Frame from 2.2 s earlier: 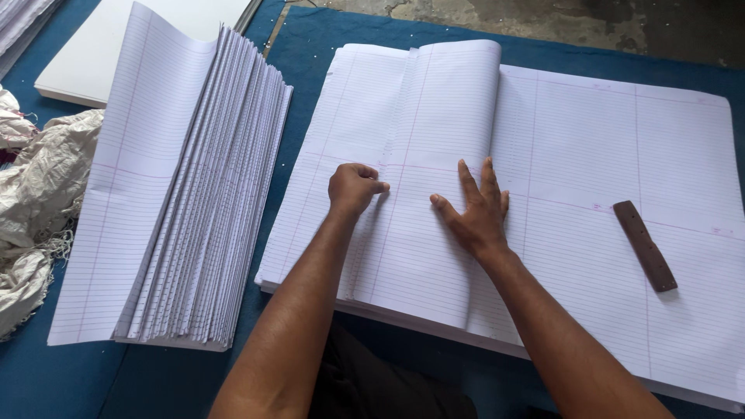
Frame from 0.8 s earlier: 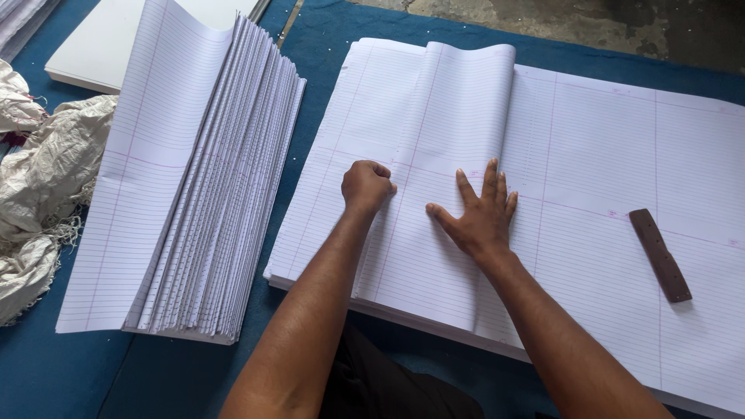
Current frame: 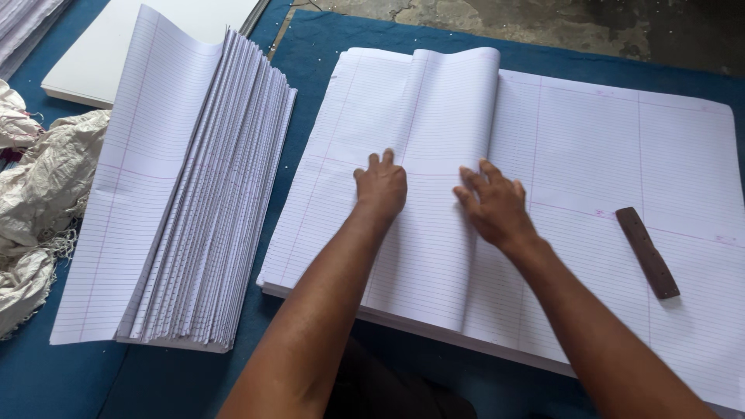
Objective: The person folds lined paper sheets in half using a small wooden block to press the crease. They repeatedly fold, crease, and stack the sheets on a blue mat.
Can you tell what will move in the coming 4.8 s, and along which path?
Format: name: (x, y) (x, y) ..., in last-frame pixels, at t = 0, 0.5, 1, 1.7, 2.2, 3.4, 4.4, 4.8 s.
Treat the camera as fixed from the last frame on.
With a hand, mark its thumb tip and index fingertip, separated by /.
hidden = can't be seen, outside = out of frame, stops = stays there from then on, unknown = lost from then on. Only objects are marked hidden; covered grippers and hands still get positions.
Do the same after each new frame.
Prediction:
small dark wooden block: (647, 253) (645, 251) (644, 250) (486, 201) (487, 210) (500, 93) (508, 60) (502, 92)
folded lined paper sheets: (436, 186) (436, 185) (438, 186) (439, 183) (440, 178) (444, 178) (444, 171) (441, 180)
left hand: (394, 186)/(395, 187) (403, 207)/(402, 190) (405, 192)/(435, 162) (432, 224)/(435, 160) (430, 224)/(441, 154) stops
right hand: (459, 190)/(465, 171) (587, 215)/(614, 185) (626, 255)/(650, 237) (485, 211)/(473, 188) (482, 225)/(473, 200) (495, 111)/(494, 87) (504, 78)/(511, 57) (495, 111)/(498, 88)

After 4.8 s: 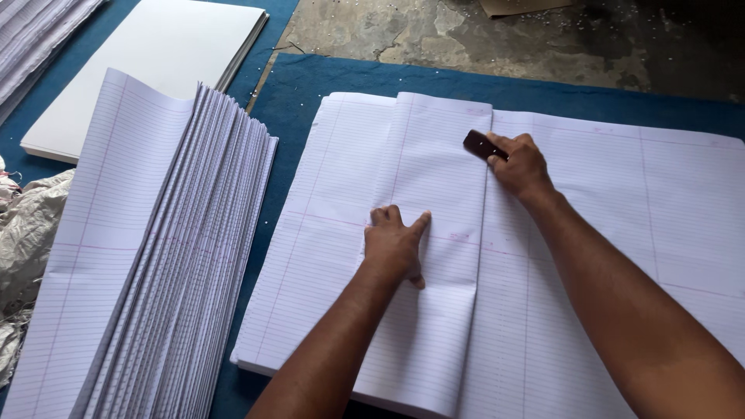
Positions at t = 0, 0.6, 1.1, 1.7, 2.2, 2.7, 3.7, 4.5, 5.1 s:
small dark wooden block: (491, 151) (486, 223) (488, 298) (489, 377) outside outside outside outside outside
left hand: (421, 290)/(427, 211) (422, 288)/(415, 210) (424, 291)/(401, 242) (426, 287)/(400, 242) (425, 287)/(398, 240) (424, 288)/(397, 236) (425, 283)/(398, 234) (484, 300)/(443, 251) (466, 260)/(452, 226)
right hand: (488, 160)/(489, 134) (481, 219)/(476, 192) (481, 281)/(469, 253) (480, 346)/(460, 320) (484, 397)/(458, 373) (486, 418)/(455, 396) outside outside outside

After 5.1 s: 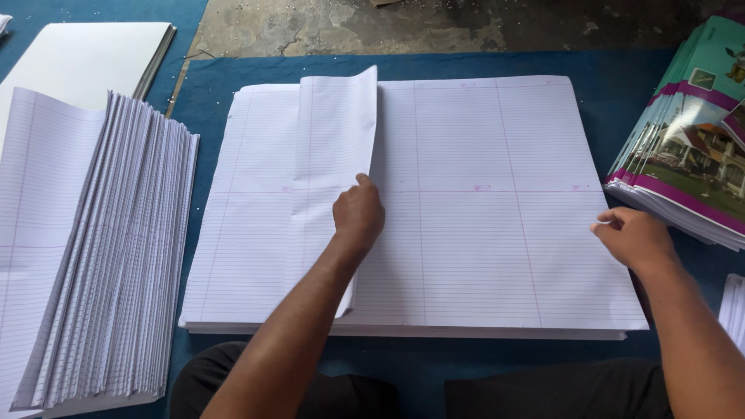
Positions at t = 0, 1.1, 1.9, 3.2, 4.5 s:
folded lined paper sheets: (334, 190) (403, 184) (402, 192) (83, 164) (50, 242)
left hand: (370, 201)/(356, 177) (367, 186)/(363, 169) (372, 240)/(349, 212) (51, 207)/(14, 164) (18, 296)/outside
right hand: (592, 227)/(604, 219) (503, 230)/(508, 227) (437, 235)/(450, 229) (120, 231)/(147, 197) (68, 336)/(100, 271)

